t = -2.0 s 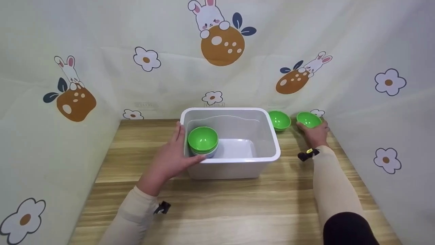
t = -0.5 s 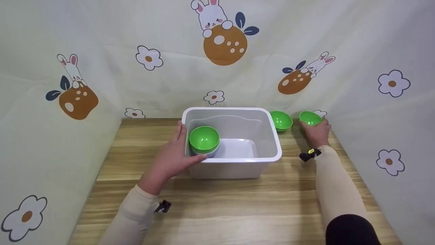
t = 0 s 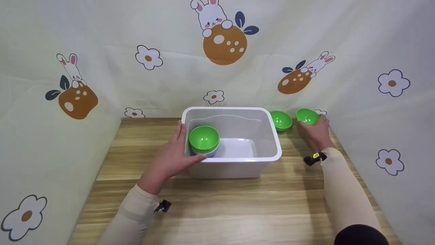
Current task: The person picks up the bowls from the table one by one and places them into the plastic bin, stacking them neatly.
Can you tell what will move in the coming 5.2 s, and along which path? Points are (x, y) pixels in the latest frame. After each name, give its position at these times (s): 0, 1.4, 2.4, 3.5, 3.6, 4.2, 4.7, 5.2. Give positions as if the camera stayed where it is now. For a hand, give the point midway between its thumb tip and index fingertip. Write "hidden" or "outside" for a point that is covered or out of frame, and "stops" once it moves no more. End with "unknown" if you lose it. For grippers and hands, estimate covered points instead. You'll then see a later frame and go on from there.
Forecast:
green plastic bowl: (307, 117) (287, 107) (260, 109) (232, 111) (229, 112) (217, 113) (211, 114) (209, 117)
right hand: (306, 121) (287, 109) (258, 111) (231, 113) (228, 114) (216, 115) (210, 116) (207, 119)

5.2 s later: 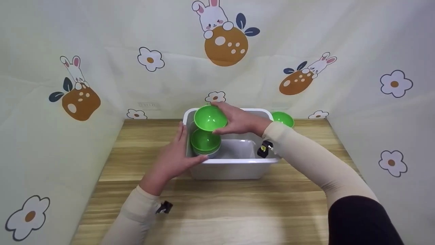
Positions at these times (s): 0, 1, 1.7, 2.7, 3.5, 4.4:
green plastic bowl: (210, 118) (205, 129) (204, 134) stops
right hand: (208, 120) (203, 128) (203, 133) (203, 137) (203, 138) (207, 133)

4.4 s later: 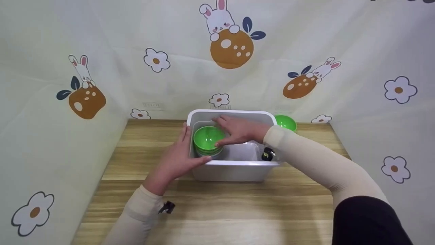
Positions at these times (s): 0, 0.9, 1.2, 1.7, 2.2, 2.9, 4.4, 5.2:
right hand: (210, 134) (261, 109) (277, 114) (285, 117) (287, 122) (285, 125) (281, 126) (285, 128)

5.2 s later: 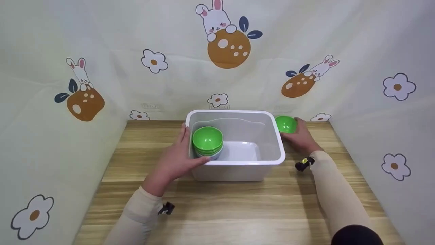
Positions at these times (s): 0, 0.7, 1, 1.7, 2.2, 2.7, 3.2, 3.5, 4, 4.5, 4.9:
green plastic bowl: (286, 125) (290, 122) (292, 119) (293, 115) (291, 114) (285, 113) (275, 114) (267, 115) (253, 119) (242, 122) (232, 122)
right hand: (284, 127) (289, 124) (291, 122) (292, 117) (291, 116) (284, 115) (273, 116) (265, 117) (251, 121) (240, 125) (231, 125)

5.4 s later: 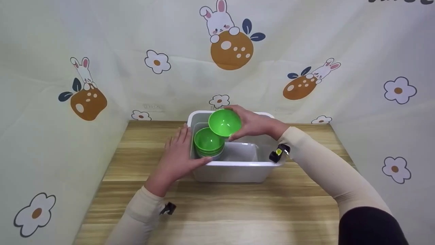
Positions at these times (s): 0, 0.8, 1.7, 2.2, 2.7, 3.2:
green plastic bowl: (225, 122) (212, 125) (207, 135) stops
right hand: (223, 126) (211, 128) (206, 138) (206, 141) (206, 142) (210, 138)

